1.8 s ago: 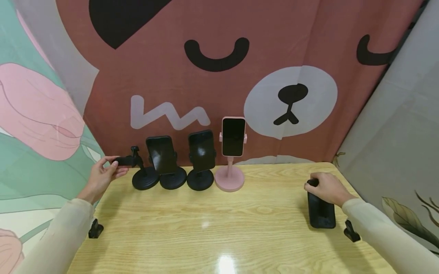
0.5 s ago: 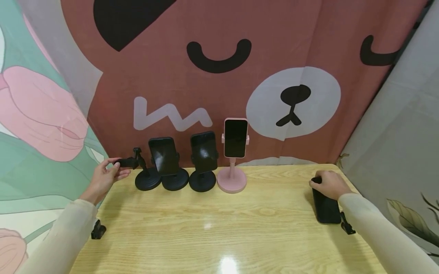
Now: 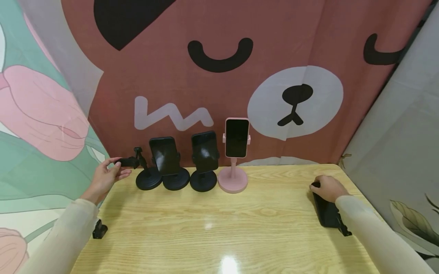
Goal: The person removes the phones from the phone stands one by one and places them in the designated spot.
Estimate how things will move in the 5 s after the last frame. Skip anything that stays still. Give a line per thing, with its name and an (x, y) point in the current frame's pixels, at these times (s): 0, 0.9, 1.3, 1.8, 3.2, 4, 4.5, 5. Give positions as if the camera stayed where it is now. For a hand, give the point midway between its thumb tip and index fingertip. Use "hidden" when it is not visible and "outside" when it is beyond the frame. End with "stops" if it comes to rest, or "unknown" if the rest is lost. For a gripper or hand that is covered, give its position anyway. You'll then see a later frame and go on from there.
left hand: (122, 161) (122, 161) (123, 161) (117, 166) (123, 178) (142, 185) (148, 188) (152, 188)
right hand: (315, 187) (315, 195) (316, 193) (319, 188) (312, 189) (294, 195) (277, 199) (260, 204)

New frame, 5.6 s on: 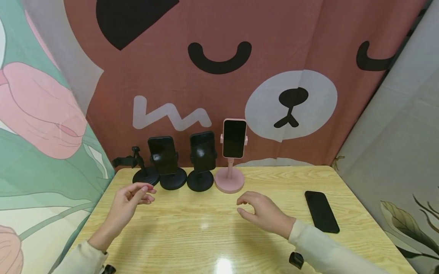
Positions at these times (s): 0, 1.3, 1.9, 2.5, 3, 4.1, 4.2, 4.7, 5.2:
left hand: (152, 187) (151, 183) (146, 177) (147, 172) (146, 164) (151, 156) stops
right hand: (238, 208) (212, 206) (203, 200) (192, 189) (182, 175) (179, 157) (179, 156) (178, 157) (176, 160)

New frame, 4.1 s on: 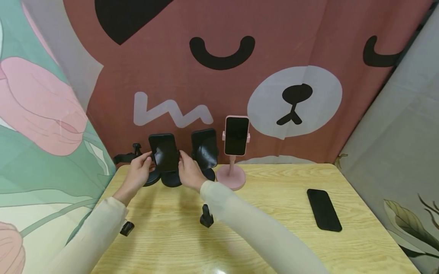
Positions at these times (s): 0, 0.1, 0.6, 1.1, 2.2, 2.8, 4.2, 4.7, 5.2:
black smartphone: (164, 152) (164, 152) (163, 154) (162, 157) (176, 162) (191, 168) (219, 185) (222, 191) (223, 197)
black phone stand with round base: (171, 175) (171, 175) (171, 177) (171, 183) (178, 195) (191, 206) (215, 215) (217, 219) (216, 220)
left hand: (152, 153) (152, 153) (151, 153) (151, 156) (162, 164) (178, 170) (205, 188) (209, 194) (214, 200)
right hand: (180, 154) (180, 154) (179, 154) (177, 158) (194, 162) (210, 169) (236, 187) (239, 192) (240, 197)

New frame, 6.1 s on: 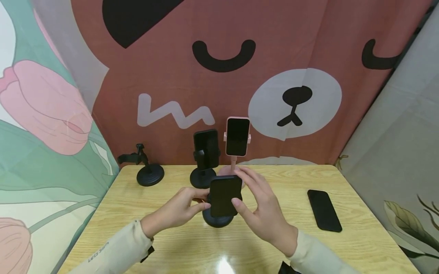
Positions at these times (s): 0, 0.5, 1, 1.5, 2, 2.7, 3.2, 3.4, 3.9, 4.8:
right hand: (235, 185) (211, 188) (210, 184) (210, 183) (211, 182) (211, 182) (212, 183) stops

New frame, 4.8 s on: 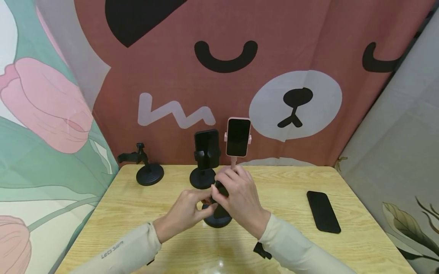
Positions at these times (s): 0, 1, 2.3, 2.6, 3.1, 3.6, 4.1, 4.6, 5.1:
black smartphone: (222, 199) (224, 203) (223, 211) (230, 212) (247, 210) (263, 207) (268, 207) (269, 206) (271, 206)
black phone stand with round base: (217, 219) (214, 216) (210, 212) (212, 210) (218, 204) stops
right hand: (215, 185) (217, 190) (211, 202) (219, 204) (239, 197) (255, 193) (261, 193) stops

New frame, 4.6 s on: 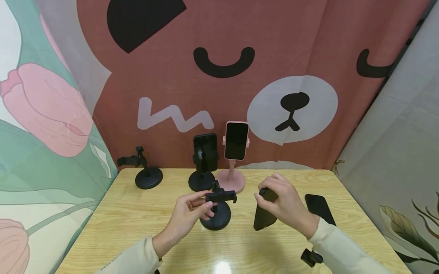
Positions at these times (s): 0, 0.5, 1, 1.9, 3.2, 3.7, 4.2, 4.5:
black smartphone: (266, 209) (269, 208) (273, 206) (281, 207) (286, 209) (289, 210) (292, 210) (293, 212)
black phone stand with round base: (217, 206) (218, 206) (217, 207) (211, 203) (191, 190) (185, 184) (181, 179) (178, 175)
left hand: (215, 198) (215, 198) (214, 198) (204, 187) (176, 169) (170, 164) (164, 158) (161, 154)
right hand: (259, 195) (262, 194) (265, 192) (271, 191) (276, 191) (279, 191) stops

